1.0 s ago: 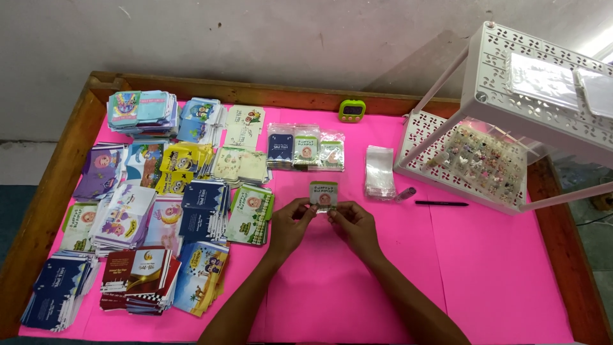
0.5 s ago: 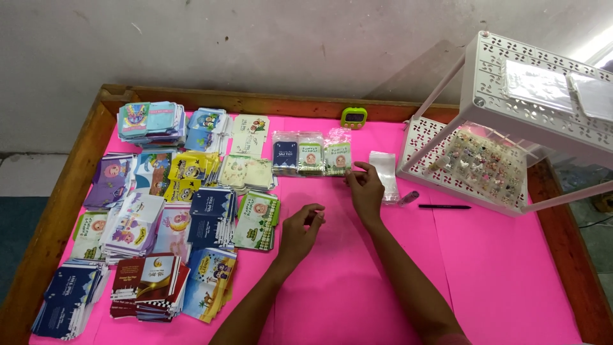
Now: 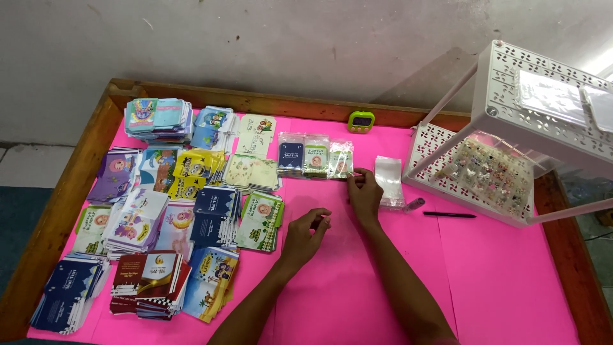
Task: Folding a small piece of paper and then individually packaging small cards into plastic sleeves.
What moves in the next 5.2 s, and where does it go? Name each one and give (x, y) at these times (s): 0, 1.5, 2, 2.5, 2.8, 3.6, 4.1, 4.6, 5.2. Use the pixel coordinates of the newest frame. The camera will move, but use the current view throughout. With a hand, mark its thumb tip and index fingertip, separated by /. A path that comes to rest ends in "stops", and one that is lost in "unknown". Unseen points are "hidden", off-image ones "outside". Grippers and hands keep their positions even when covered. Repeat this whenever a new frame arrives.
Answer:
green printed envelope paper with white back: (260, 221) (260, 221) (271, 195) (269, 200) (271, 200) (285, 214) (359, 225) (351, 214) (335, 201)
small purple glue tape roller: (415, 204) (415, 204) (415, 204) (415, 204) (415, 204) (415, 204) (415, 204) (380, 218) (361, 240)
left hand: (327, 218)/(331, 214) (285, 215)/(268, 203) (273, 209)/(271, 204) (272, 207)/(270, 211) (276, 205)/(271, 214) (274, 201)/(270, 211) (345, 216)/(346, 214) (339, 239)/(339, 226) (333, 233)/(336, 225)
right hand: (348, 177)/(354, 172) (341, 244)/(344, 222) (341, 244)/(344, 225) (341, 245)/(343, 224) (341, 245)/(343, 224) (342, 244)/(344, 226) (403, 208)/(433, 198) (373, 224)/(379, 213) (356, 236)/(358, 230)

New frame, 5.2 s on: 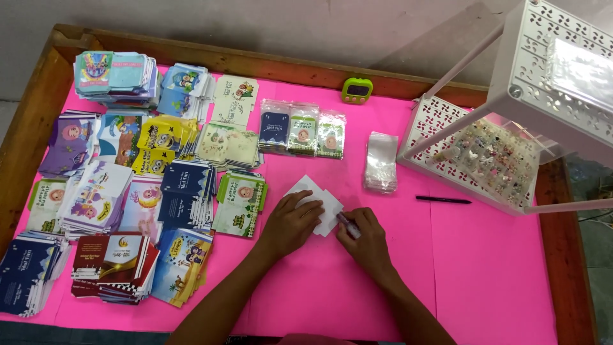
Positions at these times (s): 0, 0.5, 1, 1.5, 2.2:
small purple glue tape roller: (349, 226) (334, 242) (334, 200) (346, 225) (335, 241)
right hand: (343, 223)/(345, 217) (324, 239)/(329, 234) (324, 198)/(328, 192) (335, 223)/(341, 217) (325, 240)/(328, 233)

